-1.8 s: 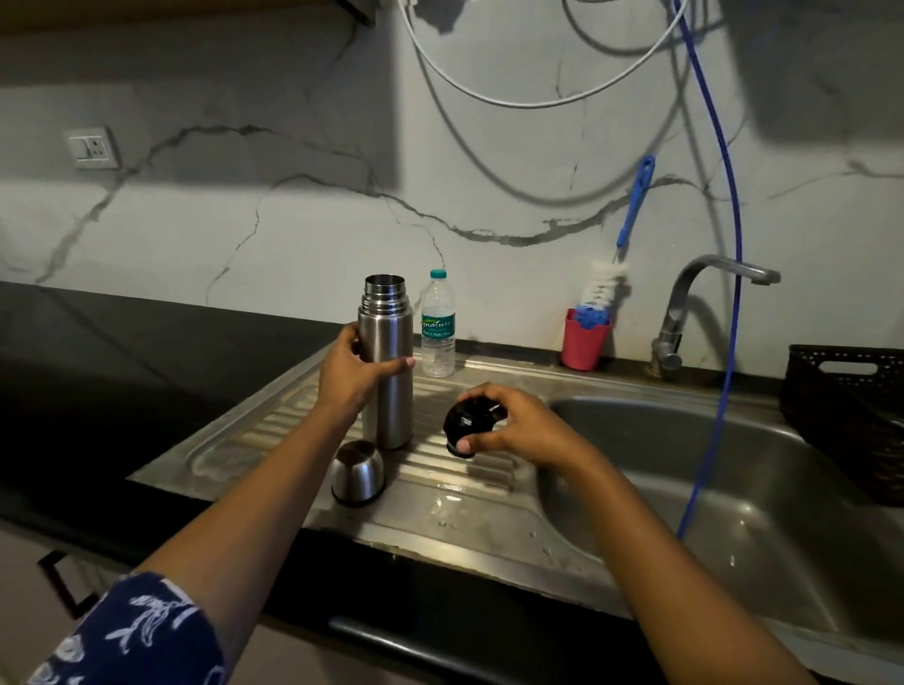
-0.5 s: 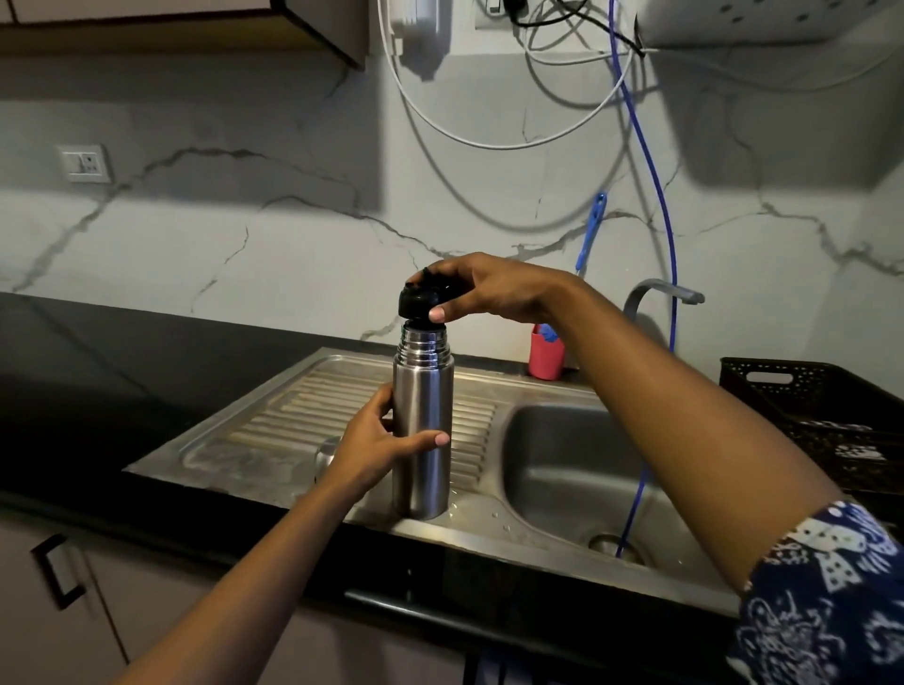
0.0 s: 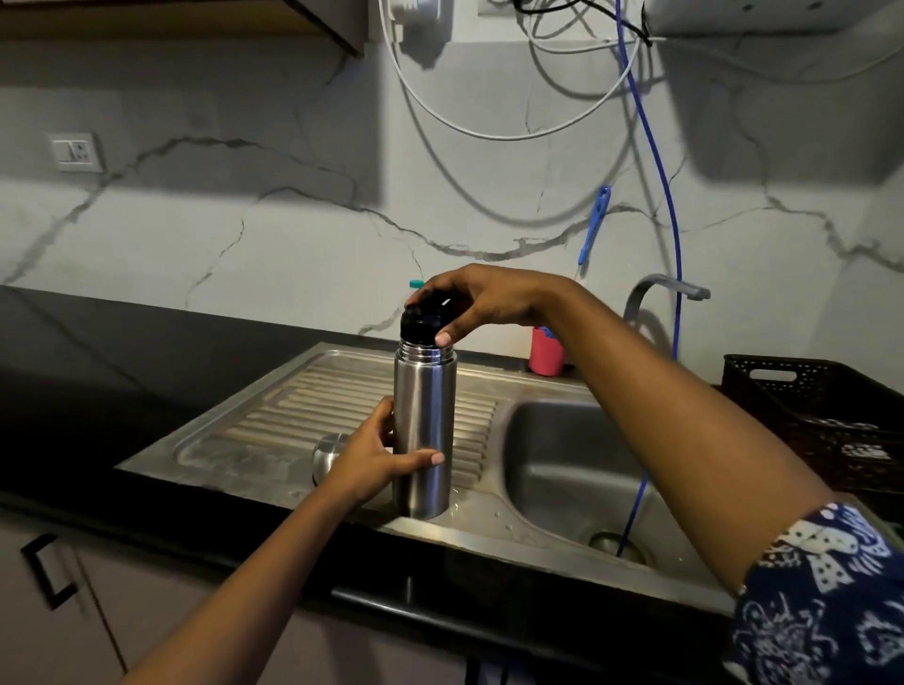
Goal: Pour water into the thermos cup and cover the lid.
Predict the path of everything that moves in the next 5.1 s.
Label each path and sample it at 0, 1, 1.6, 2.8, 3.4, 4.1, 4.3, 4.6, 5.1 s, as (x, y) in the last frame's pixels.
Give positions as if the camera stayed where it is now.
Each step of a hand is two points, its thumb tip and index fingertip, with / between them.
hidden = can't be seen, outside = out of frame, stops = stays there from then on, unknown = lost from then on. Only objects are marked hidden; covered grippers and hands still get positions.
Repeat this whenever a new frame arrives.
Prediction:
right hand: (435, 347)/(410, 314) (442, 339)/(407, 316) (404, 335)/(419, 313) (385, 323)/(427, 314) (391, 328)/(414, 309) (411, 359)/(389, 328) (405, 303)/(432, 287) (411, 347)/(384, 288) (387, 312)/(412, 311)

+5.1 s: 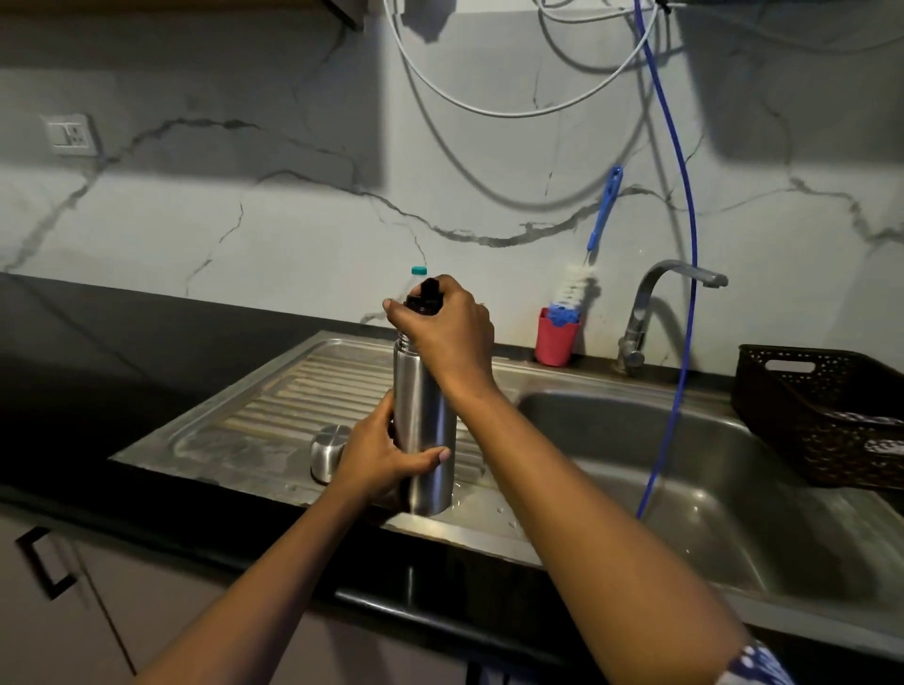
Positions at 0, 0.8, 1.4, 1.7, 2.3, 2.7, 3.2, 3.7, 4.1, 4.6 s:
left hand: (454, 456)/(419, 395) (458, 454)/(430, 400) (471, 448)/(425, 391) (470, 450)/(427, 392) (465, 453)/(430, 395) (464, 452)/(430, 397) (459, 455)/(429, 404) (456, 462)/(430, 413) (451, 457)/(429, 412) (451, 457)/(428, 412)
right hand: (385, 299)/(411, 299) (391, 324)/(410, 307) (456, 343)/(449, 319) (433, 323)/(425, 274) (439, 334)/(416, 293) (391, 320)/(445, 287) (434, 326)/(430, 296) (437, 332)/(412, 302) (410, 325)/(419, 293) (396, 335)/(397, 312)

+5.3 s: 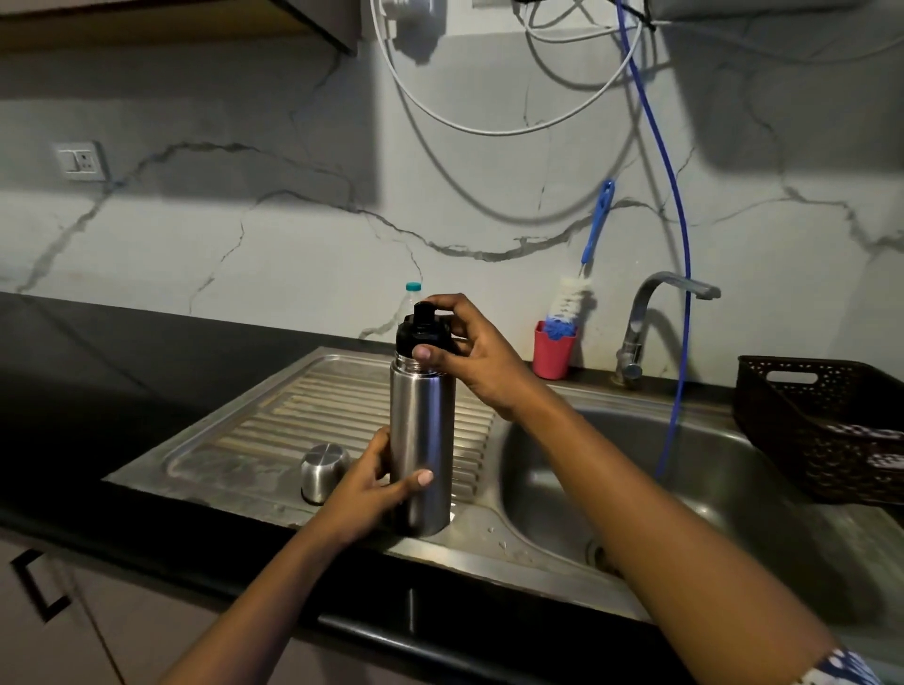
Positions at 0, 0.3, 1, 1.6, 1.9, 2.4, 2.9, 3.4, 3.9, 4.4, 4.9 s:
stainless steel thermos flask: (422, 448) (421, 449) (398, 452) (398, 452) (398, 452) (410, 447) (411, 449) (411, 452) (412, 451) stops
steel thermos cup lid: (325, 473) (325, 473) (325, 473) (318, 470) (406, 377) (421, 339) (424, 338) (421, 341) stops
left hand: (436, 476)/(415, 429) (432, 482)/(416, 430) (296, 453)/(287, 436) (268, 480)/(257, 455) (347, 472)/(342, 424) (426, 475)/(420, 424) (427, 478)/(422, 420) (427, 486)/(423, 421) (429, 483)/(419, 421) (433, 486)/(423, 423) (440, 478)/(422, 424)
right hand: (406, 349)/(417, 302) (411, 346)/(418, 305) (373, 395)/(361, 366) (300, 493)/(325, 435) (387, 400)/(414, 324) (434, 350)/(399, 312) (372, 268)/(460, 300) (355, 306)/(442, 313) (373, 324)/(439, 322) (403, 346)/(406, 320) (385, 329)/(425, 311)

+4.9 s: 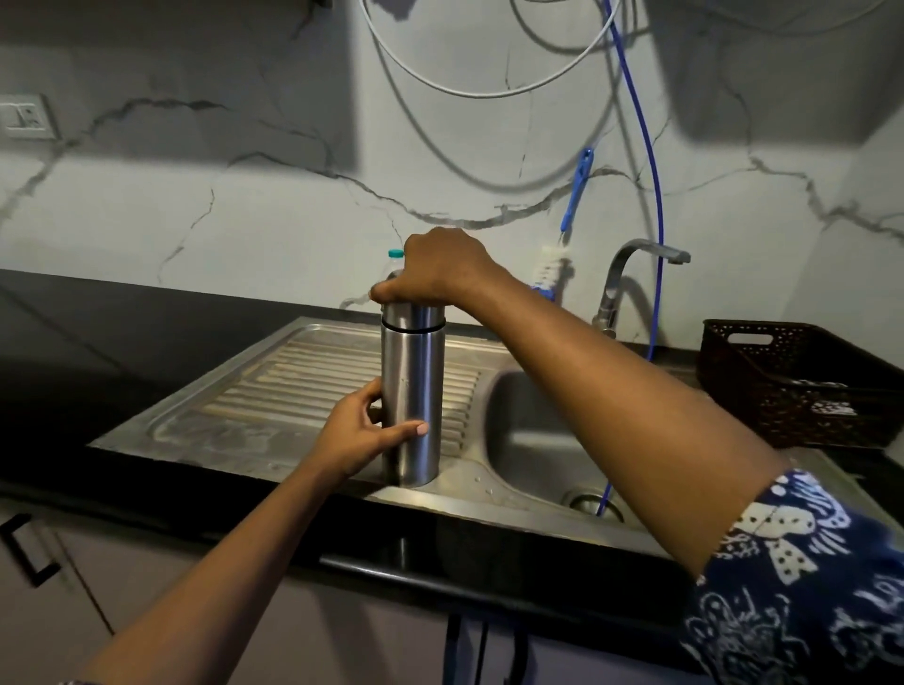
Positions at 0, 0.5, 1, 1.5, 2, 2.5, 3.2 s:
stainless steel thermos flask: (412, 398) (416, 401) (415, 401) (411, 405) (409, 406) (413, 383) (455, 302)
steel thermos cup lid: (412, 304) (417, 299) (416, 298) (420, 297) (421, 296) (425, 285) (460, 241)
left hand: (431, 429)/(411, 381) (358, 373)/(371, 369) (418, 441)/(413, 375) (367, 390)/(381, 380) (380, 450)/(394, 409) (414, 427)/(420, 369) (455, 327)/(455, 301)
right hand: (375, 287)/(414, 270) (399, 355)/(421, 316) (442, 393)/(442, 369) (434, 441)/(436, 404) (412, 425)/(436, 353) (404, 340)/(431, 301) (450, 277)/(462, 254)

